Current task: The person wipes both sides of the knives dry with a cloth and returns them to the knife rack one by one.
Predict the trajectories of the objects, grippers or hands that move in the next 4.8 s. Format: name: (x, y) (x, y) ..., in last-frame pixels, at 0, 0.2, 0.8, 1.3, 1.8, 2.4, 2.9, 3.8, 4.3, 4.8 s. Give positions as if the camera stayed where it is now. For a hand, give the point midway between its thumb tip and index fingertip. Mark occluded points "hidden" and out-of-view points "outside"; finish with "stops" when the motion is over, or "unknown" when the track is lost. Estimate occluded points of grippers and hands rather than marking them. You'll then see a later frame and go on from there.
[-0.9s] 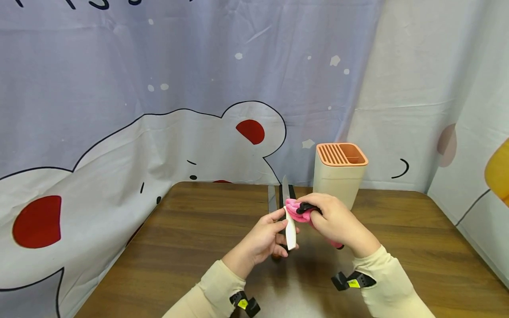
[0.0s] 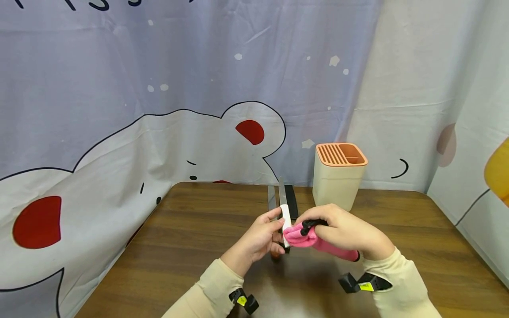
pink cloth with black clip: (317, 238) (316, 221) (307, 227) (313, 238) (310, 213) (307, 231) (313, 243) (314, 232) (315, 241) (317, 242)
right hand: (304, 225) (307, 206) (299, 218) (302, 226) (304, 203) (300, 222) (301, 230) (302, 219) (302, 228) (303, 229)

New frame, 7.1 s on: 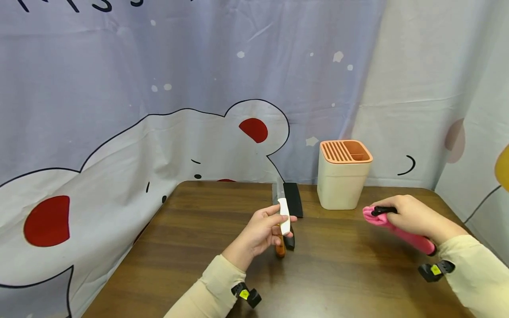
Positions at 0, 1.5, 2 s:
white-handled knife: (283, 202) (276, 188) (277, 171)
pink cloth with black clip: (396, 228) (398, 240) (398, 240)
left hand: (285, 209) (273, 196) (269, 170)
right hand: (375, 210) (367, 194) (352, 169)

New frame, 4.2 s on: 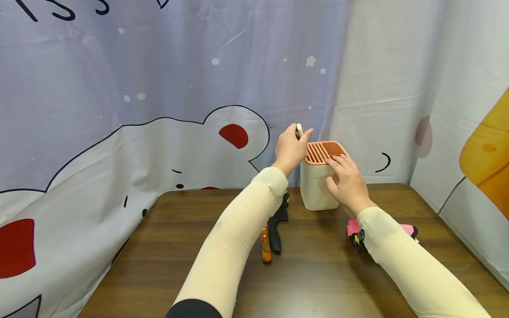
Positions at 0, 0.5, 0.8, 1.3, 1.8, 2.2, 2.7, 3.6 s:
white-handled knife: (301, 140) (304, 140) (307, 140) (307, 142) (309, 144) (308, 144) (308, 145) (308, 152)
left hand: (306, 135) (307, 139) (309, 144) (310, 150) (310, 153) (311, 152) (311, 153) (302, 151)

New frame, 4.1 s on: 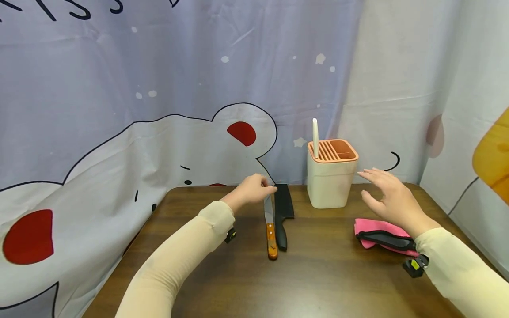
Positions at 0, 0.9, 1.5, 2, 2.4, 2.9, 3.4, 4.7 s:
pink cloth with black clip: (387, 237) (385, 234) (385, 233) (384, 232) (384, 232) (385, 224) (350, 205) (313, 190)
orange-handled knife: (270, 221) (270, 221) (268, 220) (262, 217) (259, 216) (257, 211) (269, 209) (296, 228)
left hand: (272, 191) (268, 230) (268, 229) (264, 226) (261, 222) (259, 217) (273, 216) (299, 241)
right hand: (357, 184) (371, 233) (370, 230) (370, 229) (370, 228) (372, 214) (345, 192) (308, 185)

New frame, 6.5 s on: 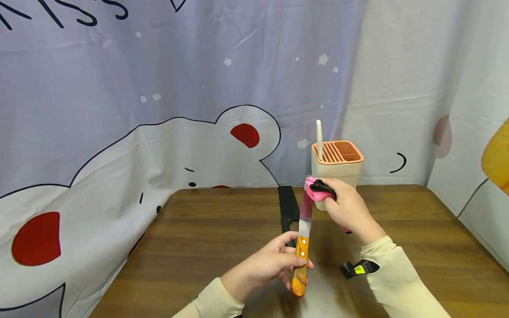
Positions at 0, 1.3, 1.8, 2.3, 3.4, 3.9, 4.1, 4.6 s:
pink cloth with black clip: (322, 193) (308, 229) (307, 229) (324, 201) (306, 227) (309, 229) (317, 221) (326, 196)
orange-handled knife: (304, 233) (295, 226) (295, 226) (301, 231) (294, 225) (292, 223) (294, 226) (309, 240)
left hand: (306, 248) (300, 239) (299, 238) (304, 243) (301, 239) (299, 236) (301, 237) (312, 252)
right hand: (320, 187) (299, 224) (299, 223) (318, 192) (297, 219) (297, 218) (306, 209) (324, 188)

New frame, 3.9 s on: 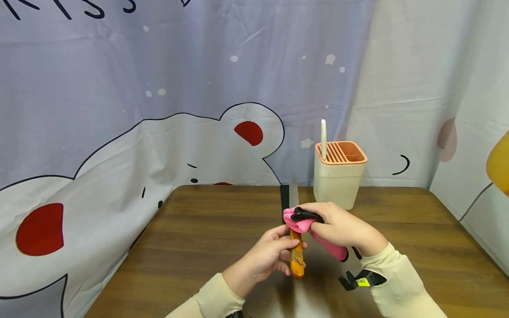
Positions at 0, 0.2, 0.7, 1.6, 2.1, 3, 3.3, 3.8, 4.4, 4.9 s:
pink cloth with black clip: (312, 228) (319, 220) (329, 195) (312, 214) (306, 223) (302, 221) (299, 226) (302, 245) (311, 235) (296, 224)
orange-handled knife: (295, 222) (297, 224) (311, 238) (300, 228) (294, 220) (285, 212) (282, 211) (278, 210) stops
left hand: (301, 234) (303, 236) (314, 250) (303, 240) (298, 234) (288, 220) (285, 218) stops
right hand: (300, 217) (309, 208) (327, 188) (304, 206) (298, 215) (294, 214) (291, 220) (293, 238) (299, 226) (288, 217)

